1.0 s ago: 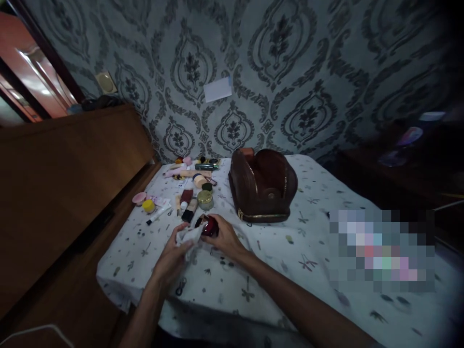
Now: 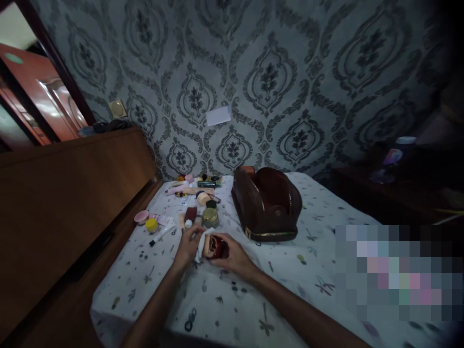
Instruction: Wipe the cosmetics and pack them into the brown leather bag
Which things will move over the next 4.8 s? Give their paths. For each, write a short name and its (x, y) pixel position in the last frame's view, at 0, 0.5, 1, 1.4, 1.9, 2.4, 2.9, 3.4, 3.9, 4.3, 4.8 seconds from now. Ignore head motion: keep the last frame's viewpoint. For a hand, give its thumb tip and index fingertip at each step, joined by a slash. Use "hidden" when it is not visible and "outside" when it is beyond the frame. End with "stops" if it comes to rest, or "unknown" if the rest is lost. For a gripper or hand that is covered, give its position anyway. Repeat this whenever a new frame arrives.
red jar with rose-gold lid: (217, 247) (224, 245) (209, 255) (216, 252) (212, 249) (217, 250) (218, 240) (223, 242) (218, 250) (221, 232) (221, 237)
white wipe: (202, 245) (217, 246) (201, 243) (210, 246) (200, 242) (209, 251) (216, 250) (202, 243) (205, 252) (210, 235) hidden
left hand: (205, 231)/(205, 233) (212, 236)/(213, 229) (200, 235)/(201, 234) (205, 236)/(210, 236) (199, 242)/(204, 227) (202, 249)/(214, 234) (210, 254)/(227, 252) (200, 255)/(213, 260) (198, 249)/(209, 240) (209, 234)/(213, 222) (225, 241)/(219, 226)
right hand: (210, 260)/(210, 235) (214, 250)/(215, 232) (213, 261)/(207, 243) (216, 246)/(212, 240) (218, 242)/(210, 238) (218, 237)/(211, 234) (222, 231)/(213, 234) (226, 229)/(215, 238) (219, 232)/(213, 238) (221, 234)/(225, 221) (226, 230)/(224, 231)

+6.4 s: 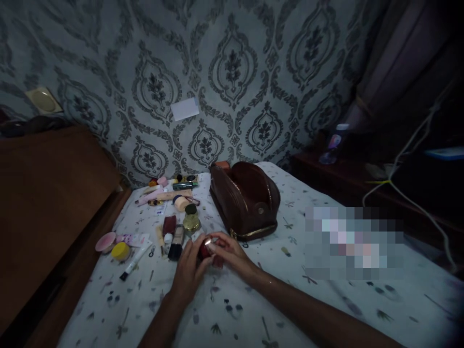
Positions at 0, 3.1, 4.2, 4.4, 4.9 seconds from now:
red jar with rose-gold lid: (210, 249) (236, 183) hidden hidden hidden
white wipe: (197, 237) hidden (229, 299) (226, 294) (195, 256)
right hand: (208, 245)/(206, 239) (234, 218)/(242, 211) (231, 215)/(237, 215) (229, 215)/(235, 209) (195, 235)/(194, 216)

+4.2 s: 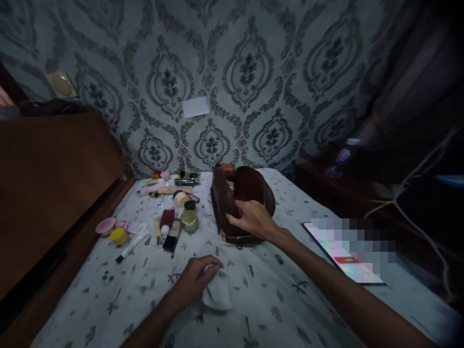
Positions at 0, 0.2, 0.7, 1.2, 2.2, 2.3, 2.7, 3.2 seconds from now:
white wipe: (216, 292) (214, 287) (188, 247) (197, 219) (188, 221) (190, 222) (189, 226) (181, 231)
greenish jar with gold lid: (189, 220) (189, 220) (189, 219) (192, 219) (199, 218) (200, 220) (200, 230) (196, 228)
left hand: (218, 265)/(223, 270) (215, 262)/(220, 265) (185, 229)/(186, 235) (195, 220)/(199, 213) (183, 215)/(188, 209) (186, 216)/(189, 208) (187, 214)/(190, 226) (189, 217)/(197, 221)
right hand: (228, 214)/(234, 214) (226, 213)/(233, 208) (191, 229)/(192, 211) (192, 223)/(189, 217) (187, 220)/(188, 213) (188, 222)/(188, 214) (190, 243)/(193, 224) (190, 245)/(196, 219)

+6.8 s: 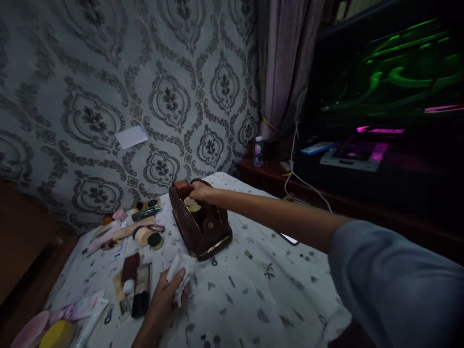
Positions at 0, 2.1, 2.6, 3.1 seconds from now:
right hand: (185, 190)/(185, 187) (186, 201)/(189, 199) unknown

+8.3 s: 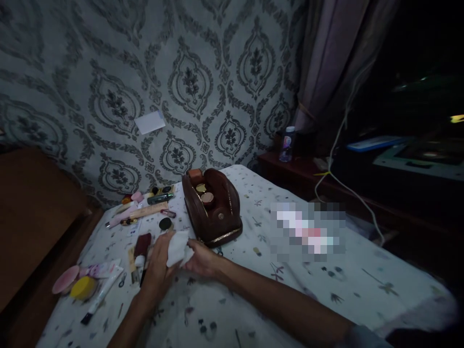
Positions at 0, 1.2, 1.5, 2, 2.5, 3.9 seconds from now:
white wipe: (178, 248) (170, 249) (168, 249) (174, 247) (162, 247) (163, 247)

